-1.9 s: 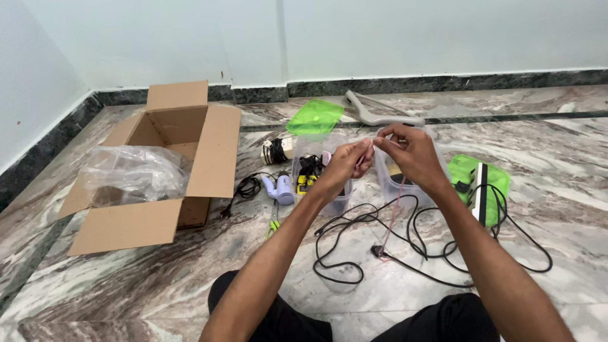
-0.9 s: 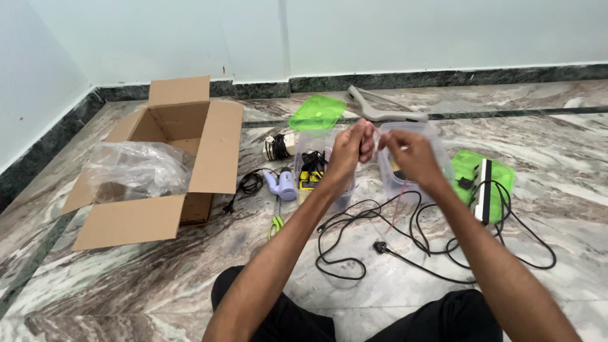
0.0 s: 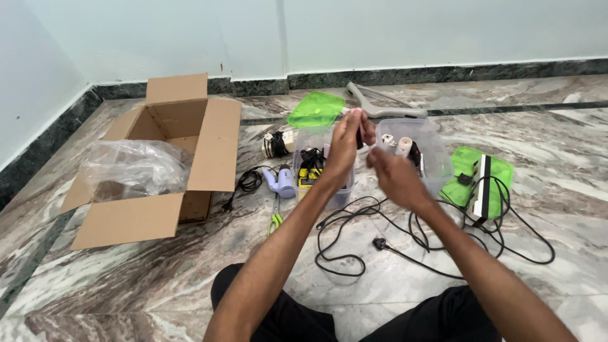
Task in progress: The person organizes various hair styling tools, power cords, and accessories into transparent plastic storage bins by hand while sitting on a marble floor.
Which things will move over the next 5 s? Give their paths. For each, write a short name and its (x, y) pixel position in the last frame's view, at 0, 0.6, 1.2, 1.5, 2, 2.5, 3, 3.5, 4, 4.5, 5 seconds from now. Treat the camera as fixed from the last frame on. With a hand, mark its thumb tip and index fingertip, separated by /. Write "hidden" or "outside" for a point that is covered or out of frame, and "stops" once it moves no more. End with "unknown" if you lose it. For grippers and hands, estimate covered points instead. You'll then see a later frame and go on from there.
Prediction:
pink cable: (362, 135) (380, 134) (362, 153) (370, 144) (367, 154) (365, 154) (369, 156) (375, 156) (366, 146) (363, 143) (362, 152)
left hand: (354, 110)/(367, 123) (372, 128)/(376, 149) (351, 119)/(355, 140) (360, 127)/(357, 147) (365, 137)/(376, 156) (358, 137)/(373, 143) (371, 143)/(369, 147) (375, 146)/(376, 152) (364, 136)/(364, 139) (361, 135)/(363, 139) (360, 139)/(361, 145)
right hand: (373, 158)/(369, 162) (387, 125)/(385, 129) (372, 179)/(370, 178) (409, 138)/(405, 137) (374, 149)/(366, 145) (371, 141)/(373, 137) (373, 141)/(376, 136) (389, 122)/(387, 120) (378, 139)/(372, 138) (367, 151)/(371, 142) (375, 148)/(364, 160)

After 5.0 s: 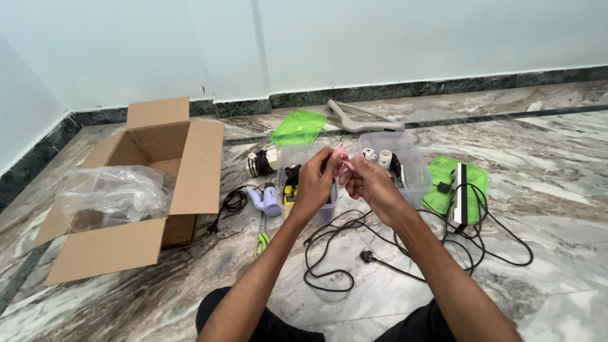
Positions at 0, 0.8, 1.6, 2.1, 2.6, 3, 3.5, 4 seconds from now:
left hand: (338, 153)/(341, 158) (347, 168)/(349, 166) (343, 167)/(343, 162) (341, 165)/(341, 163) (340, 162)/(343, 163) (336, 158)/(341, 164) stops
right hand: (353, 161)/(345, 173) (355, 155)/(356, 150) (351, 161)/(348, 159) (353, 159)/(352, 159) (348, 158)/(352, 150) (343, 166)/(344, 157) (366, 148)/(365, 147) (381, 141)/(380, 138)

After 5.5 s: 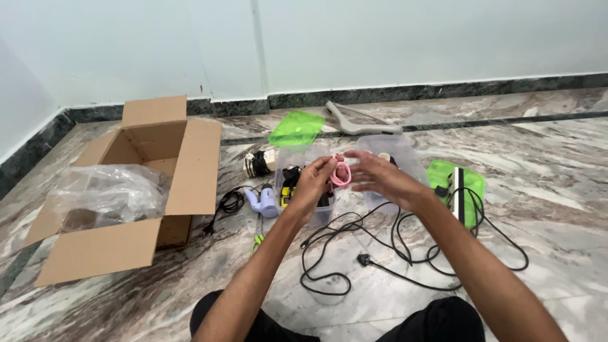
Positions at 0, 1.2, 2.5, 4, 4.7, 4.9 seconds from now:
pink cable: (341, 173) (307, 152) (309, 163) stops
roll of brown tape: (244, 271) (244, 271) (244, 271) (304, 187) (309, 163) (309, 163)
left hand: (332, 162)/(342, 162) (274, 209)/(274, 209) (268, 235)/(259, 230) (263, 204)/(267, 208) (272, 219)/(267, 207) (285, 212)/(278, 191)
right hand: (357, 158)/(343, 156) (302, 145)/(303, 151) (311, 182)/(313, 171) (312, 192)/(318, 183) (313, 198)/(314, 189) (330, 208)/(330, 191)

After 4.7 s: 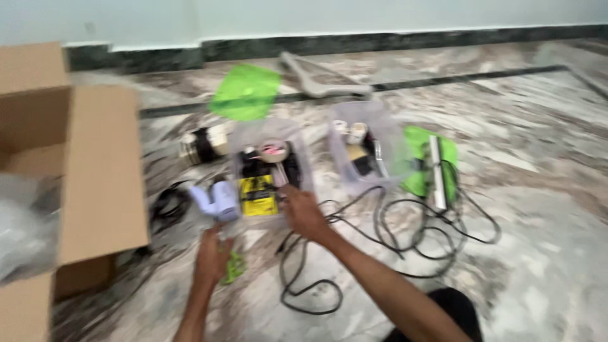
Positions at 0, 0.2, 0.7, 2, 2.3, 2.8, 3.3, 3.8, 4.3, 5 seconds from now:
small black adapter with thin wire: (418, 164) (418, 164) (418, 164) (418, 164) (422, 164) (329, 174) (240, 164) stops
cream extension box wrapped in black cord: (204, 144) (204, 144) (204, 144) (204, 144) (204, 144) (204, 144) (204, 144) (204, 144) (202, 144) (187, 170)
left hand: (232, 237)/(221, 221) (251, 231)/(237, 204) (269, 220)/(260, 217) (265, 219)/(256, 215) (266, 219)/(258, 217) (268, 216)/(259, 212) (267, 215)/(259, 214) (199, 180)/(189, 174) (205, 159)/(191, 128) (176, 164)/(175, 172)
right hand: (284, 205)/(282, 191) (309, 217)/(307, 195) (402, 206)/(402, 200) (409, 194)/(408, 192) (436, 158)/(432, 160) (358, 118)/(353, 125) (271, 181)/(274, 156) (271, 203)/(271, 199) (274, 199)/(267, 189) (274, 203)/(269, 186)

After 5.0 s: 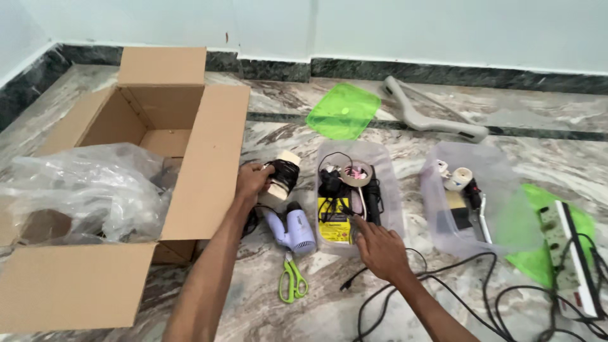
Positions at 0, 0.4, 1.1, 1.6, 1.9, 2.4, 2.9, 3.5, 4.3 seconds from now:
cream extension box wrapped in black cord: (280, 178) (311, 198) (302, 251) (374, 238) (393, 238) (428, 248) (489, 235) (460, 209) (472, 226)
left hand: (273, 169)/(269, 176) (304, 196)/(303, 193) (312, 245)/(313, 252) (353, 248)/(330, 226) (375, 254)/(354, 226) (404, 271)/(389, 232) (405, 263)/(392, 236) (357, 261)/(353, 249) (260, 242)/(232, 236)
right hand: (360, 237)/(358, 217) (345, 224)/(358, 203) (295, 275)/(322, 233) (376, 265)/(387, 236) (420, 253)/(409, 233) (445, 252)/(431, 234) (523, 244)/(494, 238) (472, 200)/(462, 205) (359, 261)/(359, 233)

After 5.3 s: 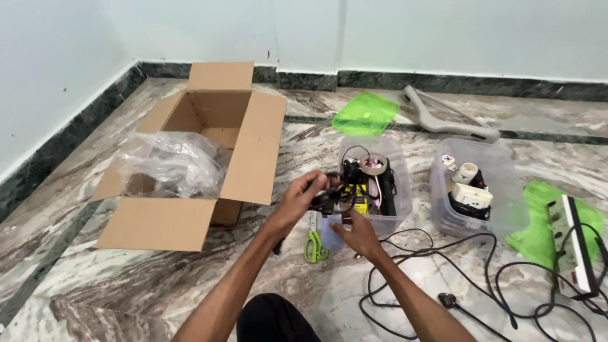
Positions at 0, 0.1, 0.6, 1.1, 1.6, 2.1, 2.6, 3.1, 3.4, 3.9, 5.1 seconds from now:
lavender hair dryer with black cord: (333, 229) (333, 231) (379, 251) (411, 256) (412, 259) (415, 264) (415, 294) (395, 244) (414, 233) (446, 234) (467, 246)
left hand: (322, 176)/(330, 188) (315, 163)/(325, 180) (321, 181)/(325, 171) (316, 194)/(352, 200) (356, 197)/(355, 195) (340, 178)/(347, 170) (371, 238)/(378, 253) (343, 231)/(359, 234) (373, 240)/(374, 235) (427, 252)/(412, 248) (322, 227)/(323, 219)
right hand: (331, 226)/(339, 204) (335, 224)/(339, 210) (374, 202)/(367, 206) (394, 203)/(385, 206) (392, 206)/(392, 207) (400, 204)/(388, 199) (406, 219)/(393, 225) (436, 246)/(407, 232) (409, 241)/(420, 225) (441, 242)/(433, 233) (462, 252)/(458, 247)

